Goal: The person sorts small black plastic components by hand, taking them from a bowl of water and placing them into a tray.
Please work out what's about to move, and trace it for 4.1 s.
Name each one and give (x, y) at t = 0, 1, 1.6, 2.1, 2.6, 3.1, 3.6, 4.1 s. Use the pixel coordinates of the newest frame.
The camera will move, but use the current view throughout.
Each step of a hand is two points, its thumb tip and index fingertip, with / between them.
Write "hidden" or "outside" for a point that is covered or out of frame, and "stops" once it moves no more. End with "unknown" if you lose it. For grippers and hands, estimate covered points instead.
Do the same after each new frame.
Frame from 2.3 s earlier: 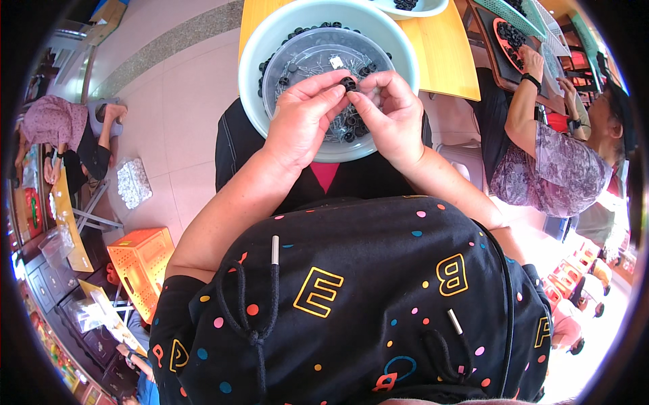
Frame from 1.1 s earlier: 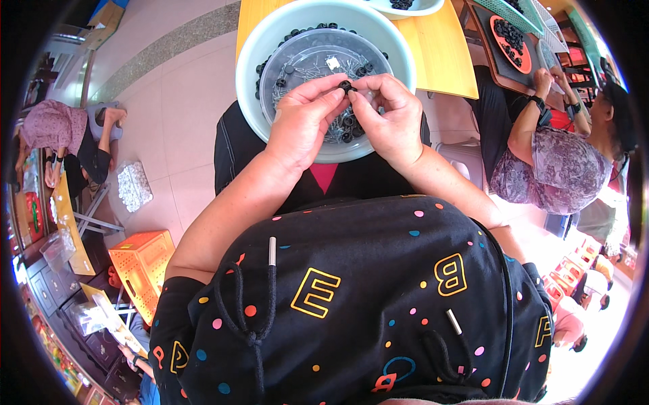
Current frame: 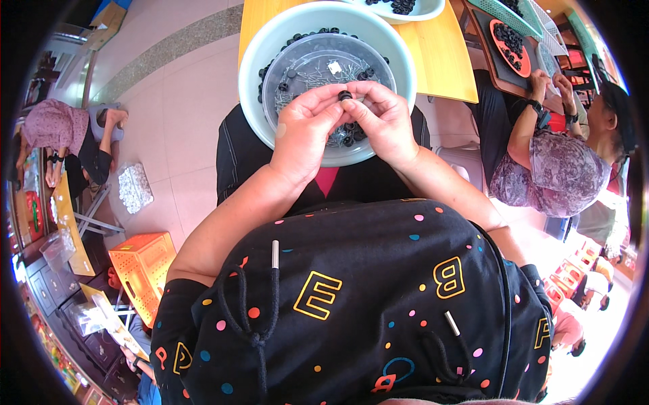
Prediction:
clear plastic bowl of caps and wire springs: (329, 89) (329, 89) (329, 89) (329, 89) (332, 89) (330, 91) (333, 92) (330, 104)
small black plastic cap: (345, 96) (336, 109) hidden hidden hidden hidden hidden hidden
left hand: (344, 100)/(349, 85) (340, 116)/(337, 94) (260, 86)/(262, 73) (247, 101)/(248, 88) (244, 95)/(240, 82) (249, 90)/(247, 78) (254, 94)/(251, 83) (261, 110)/(269, 107)
right hand: (347, 102)/(345, 89) (338, 111)/(334, 104) (414, 5)/(408, 2) (430, 76)/(425, 72) (423, 90)/(420, 88) (431, 94)/(427, 91) (427, 98)/(427, 92) (404, 102)/(403, 104)

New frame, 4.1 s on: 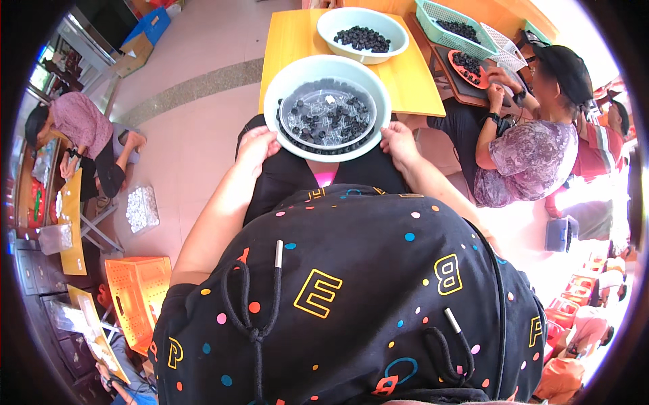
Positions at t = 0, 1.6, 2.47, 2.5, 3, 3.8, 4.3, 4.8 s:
large pale blue basin full of black caps: (328, 107) (328, 113) (332, 136) (330, 137) (329, 139) (279, 99) (284, 102) (328, 126)
clear plastic bowl of caps and wire springs: (328, 114) (327, 119) (330, 144) (329, 144) (328, 145) (277, 109) (284, 109) (328, 128)
pale blue basin with a small pile of black caps: (362, 35) (362, 35) (362, 35) (362, 35) (375, 45) (375, 52) stops
left hand: (276, 128)/(281, 128) (301, 154)/(310, 155) (292, 172)/(299, 179) (292, 174)/(298, 182) (291, 177)/(295, 182) (246, 151)/(252, 149) (251, 147)/(256, 146) (287, 152)/(289, 150)
right hand: (384, 125)/(383, 127) (368, 139)/(367, 145) (392, 67)/(390, 72) (391, 63)/(388, 69) (391, 86)/(387, 83) (399, 86)/(397, 88) (390, 79)/(385, 80) (358, 107)/(358, 88)

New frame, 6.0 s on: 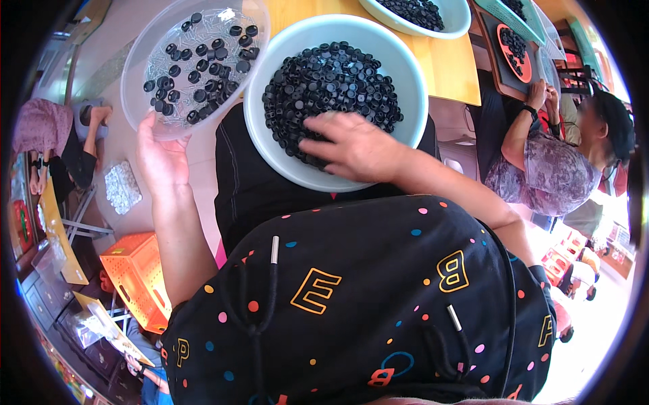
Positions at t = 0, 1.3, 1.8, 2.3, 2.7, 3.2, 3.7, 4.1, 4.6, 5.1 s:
clear plastic bowl of caps and wire springs: (197, 61) (207, 70) (211, 70) (211, 70) (208, 71) (207, 72) (205, 72) (205, 73) (204, 72) (200, 75)
left hand: (153, 112)/(161, 96) (163, 111)/(171, 101) stops
right hand: (336, 159)/(317, 142) (286, 123)/(279, 102) (380, 91)/(372, 81) (304, 104)/(289, 80) (351, 162)/(346, 150) (356, 100)/(341, 81) (316, 127)/(295, 105) (314, 124)/(302, 116) (314, 129)/(309, 125) (318, 97)/(318, 90)

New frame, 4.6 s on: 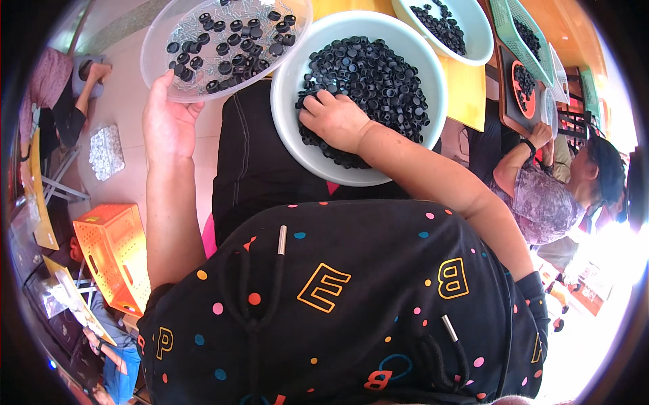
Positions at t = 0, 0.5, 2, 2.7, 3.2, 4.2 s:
handful of black plastic caps: hidden hidden hidden (313, 116) (313, 110) (337, 105)
right hand: (321, 122)/(316, 117) (332, 91)/(334, 84) (325, 88)/(334, 80) (314, 123)/(314, 95) (312, 117)/(313, 99) (332, 90)/(328, 90)

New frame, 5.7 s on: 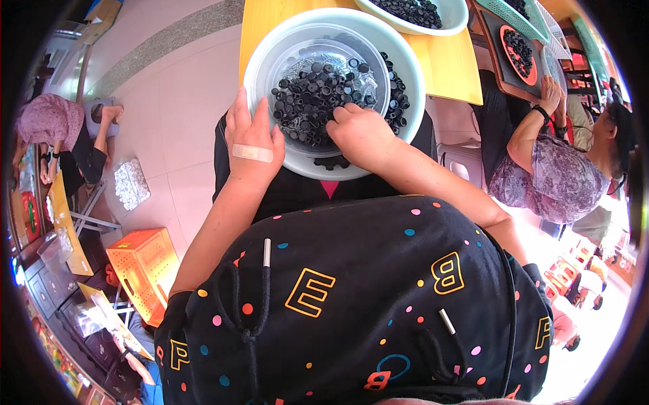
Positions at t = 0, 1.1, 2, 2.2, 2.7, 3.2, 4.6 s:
small black plastic cap: hidden (298, 95) (327, 111) (331, 114) (331, 117) (334, 122) hidden
small wire spring: hidden (352, 94) (333, 112) (333, 114) hidden hidden hidden
left hand: (274, 126)/(267, 95) (308, 96)/(306, 84) (324, 110)/(330, 100) (330, 115)/(335, 102) (329, 121)/(334, 106) (333, 120)/(339, 112) (308, 66)/(305, 55)
right hand: (347, 137)/(345, 132) (360, 95)/(357, 95) (345, 111)/(344, 108) (344, 113)/(343, 112) (349, 119)/(345, 115) (348, 118)/(344, 115) (359, 94)/(357, 87)

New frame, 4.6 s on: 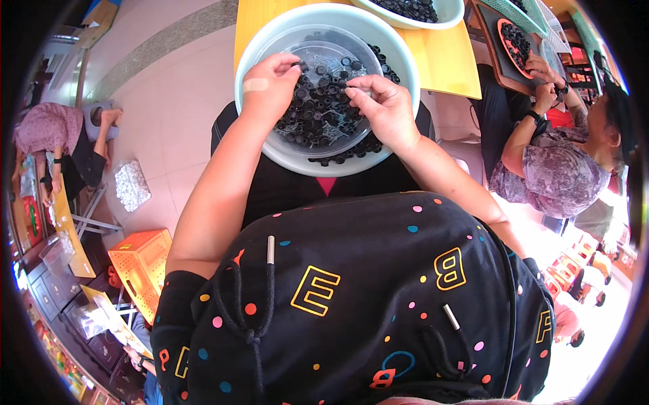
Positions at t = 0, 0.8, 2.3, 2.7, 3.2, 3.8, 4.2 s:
small black plastic cap: (301, 66) (321, 105) (326, 108) (325, 108) (327, 109) hidden hidden
small wire spring: (344, 87) (332, 104) hidden hidden hidden hidden hidden
left hand: (302, 66)/(298, 55) (311, 104)/(322, 91) (314, 107)/(325, 96) (314, 106)/(327, 96) (320, 108)/(334, 97) (332, 118)/(337, 104) (326, 121)/(322, 108)
right hand: (352, 92)/(351, 85) (341, 108)/(342, 98) (333, 116)/(339, 108) (332, 117)/(339, 109) (332, 116)/(333, 94) (331, 114)/(328, 101) (328, 114)/(324, 119)

